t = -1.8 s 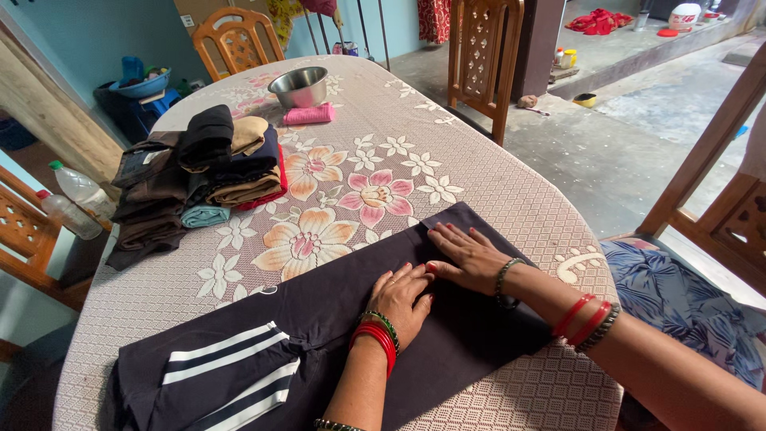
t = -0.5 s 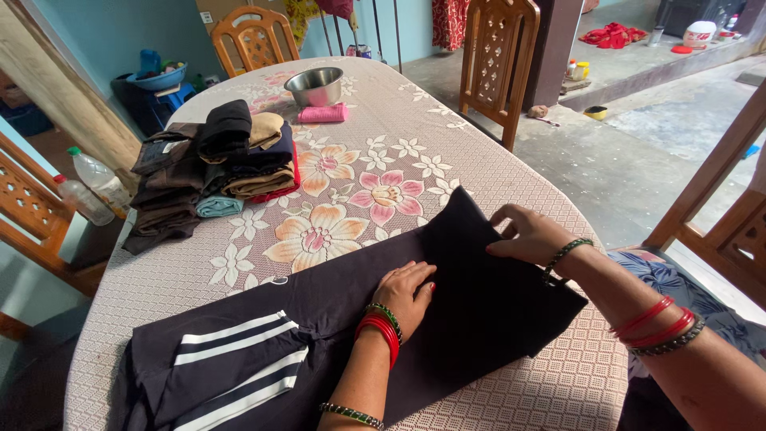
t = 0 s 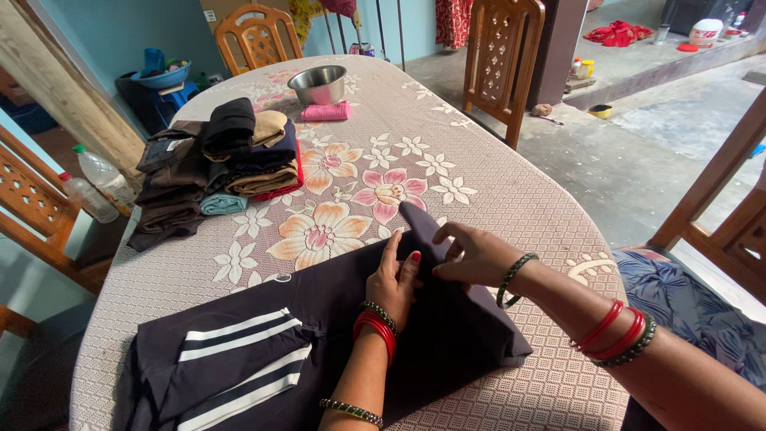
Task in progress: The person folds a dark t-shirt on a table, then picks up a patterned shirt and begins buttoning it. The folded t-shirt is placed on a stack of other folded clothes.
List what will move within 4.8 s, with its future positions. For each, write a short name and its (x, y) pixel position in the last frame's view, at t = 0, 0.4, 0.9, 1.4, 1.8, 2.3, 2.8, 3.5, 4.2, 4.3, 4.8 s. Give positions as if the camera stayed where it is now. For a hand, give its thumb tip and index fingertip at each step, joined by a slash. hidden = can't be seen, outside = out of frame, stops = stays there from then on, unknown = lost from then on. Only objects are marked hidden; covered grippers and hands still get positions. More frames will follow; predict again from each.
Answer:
left hand: (419, 255)/(397, 231) (417, 269)/(392, 234) (409, 280)/(409, 259) (389, 263)/(382, 242) (395, 265)/(393, 252) (420, 276)/(410, 256) (426, 281)/(410, 257) (428, 281)/(410, 258) (430, 282)/(392, 250) stops
right hand: (438, 272)/(438, 244) (452, 254)/(449, 239) (423, 268)/(414, 239) (399, 275)/(388, 247) (420, 328)/(403, 289) (456, 372)/(433, 344) (426, 256)/(427, 230) (431, 220)/(427, 218) (416, 246)/(395, 225) (419, 239)/(413, 214) (450, 250)/(461, 251)

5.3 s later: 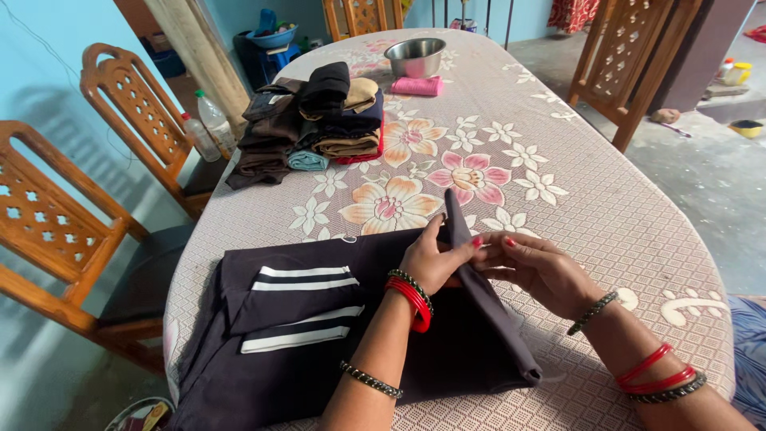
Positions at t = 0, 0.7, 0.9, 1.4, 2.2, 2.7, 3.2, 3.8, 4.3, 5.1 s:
dark t-shirt with white stripes and print: (359, 326) (335, 325) (336, 325) (337, 321) (339, 323) (339, 322) (344, 321) stops
left hand: (472, 246)/(442, 213) (397, 255)/(373, 215) (438, 259)/(404, 232) (390, 259)/(375, 225) (453, 256)/(418, 224) (476, 279)/(445, 239) (518, 391)/(481, 320) (489, 407)/(414, 324) (464, 277)/(401, 242) (456, 252)/(404, 224)
right hand: (510, 239)/(481, 239) (507, 238)/(484, 238) (503, 240)/(484, 241) (499, 248)/(483, 242) stops

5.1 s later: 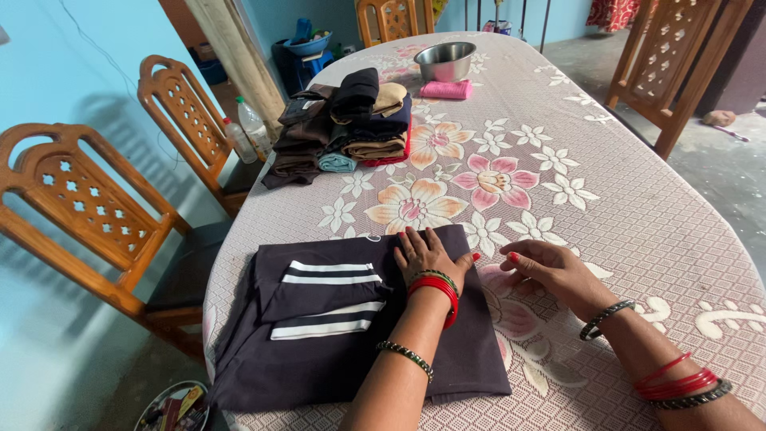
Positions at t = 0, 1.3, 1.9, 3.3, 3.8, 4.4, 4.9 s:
dark t-shirt with white stripes and print: (365, 317) (329, 317) (321, 315) (295, 307) (280, 312) stops
left hand: (475, 253)/(424, 225) (408, 264)/(418, 245) (345, 295)/(334, 267) (303, 280)/(278, 238) (246, 309)/(246, 285) (249, 298)/(244, 304) (264, 296)/(241, 310)
right hand: (516, 256)/(504, 252) (521, 255)/(509, 251) (523, 253)/(510, 251) (527, 251)/(515, 251) (531, 249)/(521, 252) stops

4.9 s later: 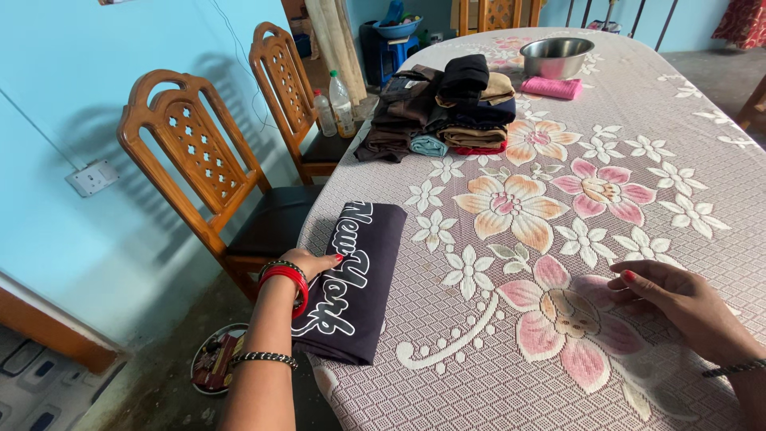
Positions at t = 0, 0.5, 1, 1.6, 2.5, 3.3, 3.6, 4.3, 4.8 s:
dark t-shirt with white stripes and print: (351, 281) (354, 278) (464, 196) (514, 275) (501, 278) (503, 269) (502, 271) (499, 281) (498, 280)
left hand: (342, 259)/(315, 268) (350, 262)/(315, 247) (450, 225)/(450, 206) (424, 287)/(451, 252) (403, 283)/(416, 280) (483, 258)/(490, 246) (484, 257)/(488, 234) (497, 264)/(486, 231) (465, 241)/(451, 220)
right hand: (630, 272)/(619, 273) (624, 273)/(614, 273) (629, 272)/(614, 267) (614, 303)/(591, 255) (608, 310)/(595, 297) (503, 309)/(504, 292) (508, 306)/(511, 302) (504, 270)/(512, 232) (545, 250)/(553, 224)

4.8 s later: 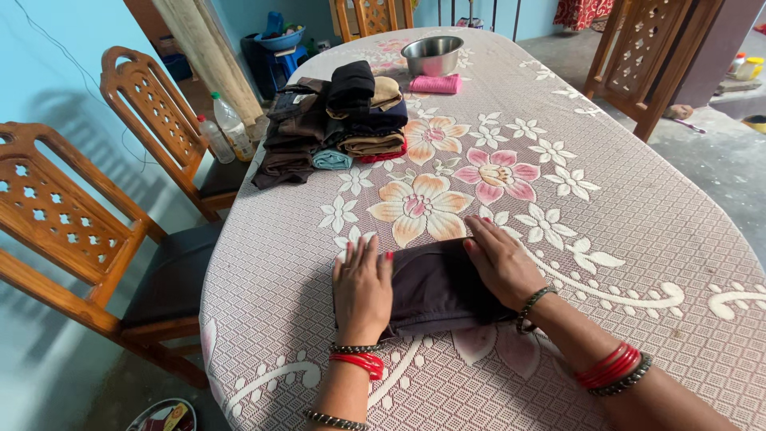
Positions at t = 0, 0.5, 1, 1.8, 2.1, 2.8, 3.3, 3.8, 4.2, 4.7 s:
dark t-shirt with white stripes and print: (431, 286) (429, 286) (433, 285) (432, 283) (434, 281) (436, 295) (430, 292) (445, 302) (491, 189) (449, 104)
left hand: (390, 255)/(372, 236) (367, 262)/(353, 248) (364, 264)/(356, 252) (430, 275)/(413, 238) (432, 280)/(417, 244) (403, 265)/(381, 245) (371, 251)/(353, 242) (355, 248)/(344, 240) (363, 249)/(356, 243) (380, 267)/(374, 253)
right hand: (467, 246)/(468, 218) (464, 252)/(468, 222) (427, 340)/(397, 312) (436, 304)/(434, 246) (433, 306)/(434, 249) (461, 255)/(459, 227) (437, 261)/(442, 244) (456, 274)/(444, 257) (494, 173)/(499, 152) (472, 73)/(484, 85)

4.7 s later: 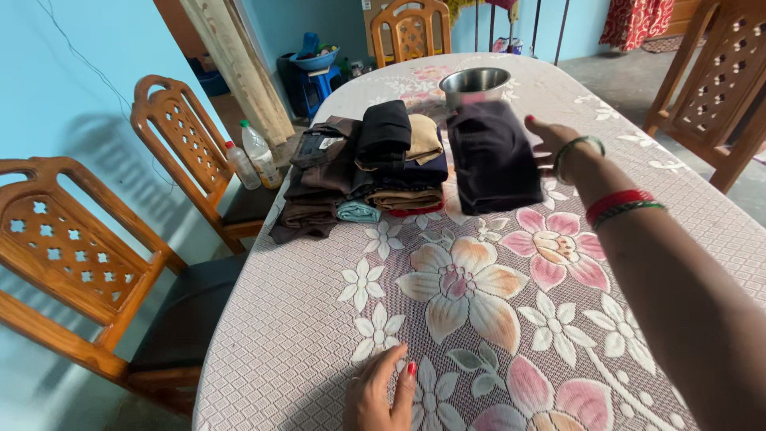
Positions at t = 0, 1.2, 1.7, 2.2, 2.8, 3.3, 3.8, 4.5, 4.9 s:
dark t-shirt with white stripes and print: (493, 158) (496, 183) stops
left hand: (409, 370)/(401, 346) outside outside outside outside (528, 311)/(547, 261) (221, 323)/(190, 264) outside/(314, 397) outside/(309, 378)
right hand: (522, 124)/(533, 135) outside outside outside outside outside outside outside outside

